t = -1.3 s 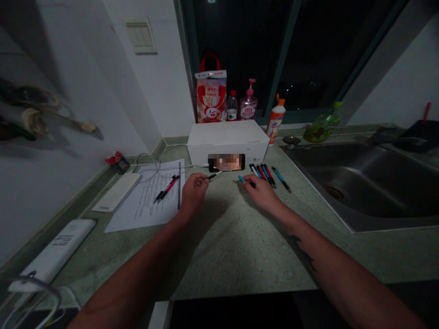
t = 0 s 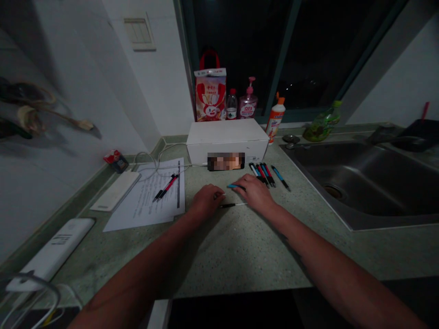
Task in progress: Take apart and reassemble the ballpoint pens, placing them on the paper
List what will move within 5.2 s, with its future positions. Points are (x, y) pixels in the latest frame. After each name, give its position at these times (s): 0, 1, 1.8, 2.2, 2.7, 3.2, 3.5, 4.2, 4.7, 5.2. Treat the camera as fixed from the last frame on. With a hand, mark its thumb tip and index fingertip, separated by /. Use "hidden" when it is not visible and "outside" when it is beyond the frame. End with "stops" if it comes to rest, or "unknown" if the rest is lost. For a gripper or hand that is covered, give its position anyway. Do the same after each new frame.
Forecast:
black pen grip section: (228, 206) (227, 202) (215, 192) (213, 191) (213, 188) (228, 188) (227, 187) (229, 191) (228, 190) (236, 197)
thin white ink refill: (241, 204) (237, 202) (228, 192) (230, 193) (226, 196) stops
left hand: (222, 197)/(224, 196) (225, 204)/(227, 204) (218, 193)/(218, 193) (215, 194)/(216, 196) (217, 193)/(216, 188) (223, 192)/(223, 191) (221, 190)/(223, 191) (223, 192)/(225, 192) (224, 193)/(226, 193) (210, 191)/(213, 190)
right hand: (234, 188)/(232, 187) (233, 191)/(233, 193) (237, 190)/(236, 191) (241, 191)/(238, 193) (233, 195)/(229, 189) (235, 186)/(233, 188) (234, 185)/(232, 193) (230, 189)/(231, 195) (228, 193)/(226, 193) (232, 201)/(228, 199)

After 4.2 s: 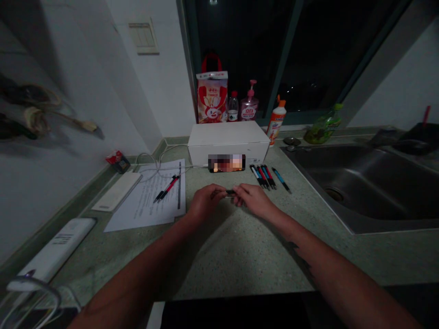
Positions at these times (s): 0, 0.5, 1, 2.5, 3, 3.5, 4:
black pen grip section: (230, 192) (228, 192) (237, 198) (240, 200) (235, 195) (234, 193) (234, 191)
left hand: (224, 193)/(225, 193) (224, 194)/(226, 194) (210, 192)/(214, 191) (210, 193)/(210, 193) (225, 195)/(225, 195) stops
right hand: (231, 190)/(232, 196) (228, 195)/(227, 194) (233, 203)/(229, 200) (236, 203)/(238, 202) (235, 198)/(235, 196) (234, 196)/(233, 195) (232, 195)/(229, 192)

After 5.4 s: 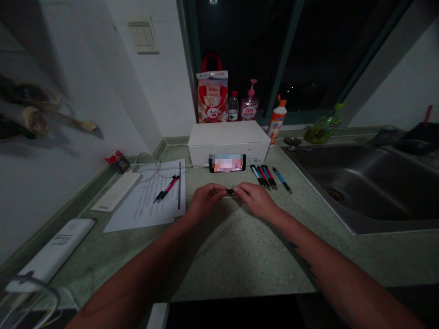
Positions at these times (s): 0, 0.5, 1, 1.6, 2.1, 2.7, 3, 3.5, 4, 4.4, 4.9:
blue ballpoint pen barrel: (230, 191) (230, 191) (230, 191) (230, 191) (230, 191) (234, 190) (232, 192) (230, 192) (229, 189) (232, 191) (240, 183)
black pen grip section: (230, 190) (234, 191) (238, 210) stops
left hand: (225, 193)/(225, 191) (226, 193)/(226, 192) (228, 209)/(231, 208) (214, 193)/(216, 196) (213, 194)/(215, 199) (224, 197)/(226, 196) (220, 194)/(224, 196) (217, 191)/(220, 191) (217, 186)/(220, 184) (221, 187)/(222, 185) (218, 196)/(219, 198)
right hand: (233, 191)/(233, 193) (232, 194)/(232, 193) (237, 196)/(237, 196) (239, 196)/(239, 199) (239, 195)/(239, 198) (236, 193)/(233, 189) (237, 193)/(235, 192) (237, 193)/(236, 193) (235, 192)/(234, 191) (233, 194)/(229, 191) (238, 187)/(238, 185)

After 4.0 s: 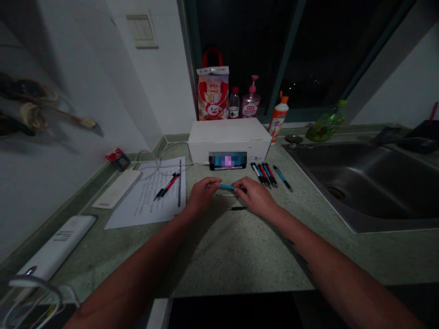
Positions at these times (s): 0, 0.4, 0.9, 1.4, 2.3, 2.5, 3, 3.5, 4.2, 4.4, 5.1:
blue ballpoint pen barrel: (229, 187) (232, 189) (240, 181) (245, 180) (242, 183) (244, 181) (242, 182) (243, 183) (235, 188) stops
black pen grip section: (239, 208) (239, 208) (239, 208) (239, 208) (239, 208) (237, 207) (215, 180) (216, 180) (226, 189) stops
thin white ink refill: (229, 195) (229, 195) (230, 195) (227, 179) (233, 179) (235, 176) (233, 182) (234, 181) hidden hidden hidden
left hand: (217, 183)/(220, 182) (221, 185)/(222, 183) (218, 193)/(219, 196) (215, 182)/(219, 182) (231, 197)/(232, 189) (235, 210)/(237, 207) (212, 182)/(216, 180) (213, 183)/(217, 181) (221, 189)/(224, 189) stops
right hand: (235, 190)/(234, 189) (233, 192)/(229, 189) (238, 185)/(238, 183) (247, 181)/(242, 178) (245, 186)/(234, 178) (247, 184)/(236, 177) (246, 184)/(235, 180) (247, 185)/(235, 181) (243, 191)/(230, 187) (238, 191)/(229, 187) (234, 192)/(229, 192)

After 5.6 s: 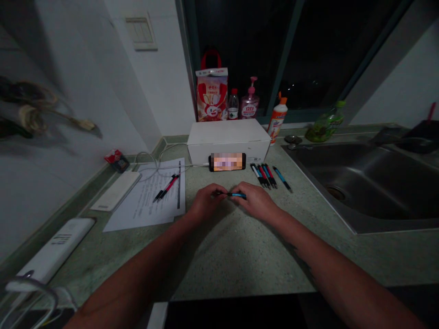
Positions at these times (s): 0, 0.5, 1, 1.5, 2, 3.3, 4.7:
blue ballpoint pen barrel: (238, 195) (237, 193) (234, 191) (236, 191) (234, 192) (236, 191) (241, 183)
left hand: (224, 195)/(226, 194) (223, 194)/(225, 194) (224, 194)/(225, 185) (221, 188)/(221, 192) (224, 195)/(226, 195) (223, 190)/(222, 189) (227, 197)/(225, 196)
right hand: (232, 197)/(232, 195) (232, 195)/(232, 196) (233, 193)/(232, 198) (233, 193)/(231, 193) (232, 195)/(231, 198) (233, 194)/(231, 194) (243, 175)/(246, 172)

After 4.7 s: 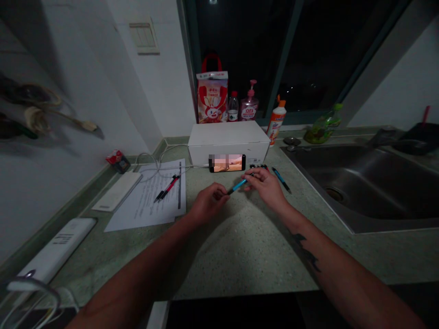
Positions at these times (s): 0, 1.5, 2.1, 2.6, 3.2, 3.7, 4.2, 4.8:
blue ballpoint pen barrel: (241, 184) (264, 168) (255, 172) stops
black pen grip section: (230, 191) hidden hidden (261, 182) hidden hidden hidden hidden
red ballpoint pen: (170, 186) (170, 186) (176, 182) (230, 192) (233, 190) (237, 190) stops
left hand: (228, 197)/(226, 196) (213, 188)/(215, 182) (171, 186)/(170, 187) (224, 195)/(227, 193) (221, 191)/(223, 190) (221, 191)/(221, 190) stops
right hand: (243, 176)/(245, 172) (262, 174)/(263, 171) (264, 174)/(266, 173) (231, 193)/(228, 192) (237, 186)/(237, 194) (235, 191)/(233, 193) stops

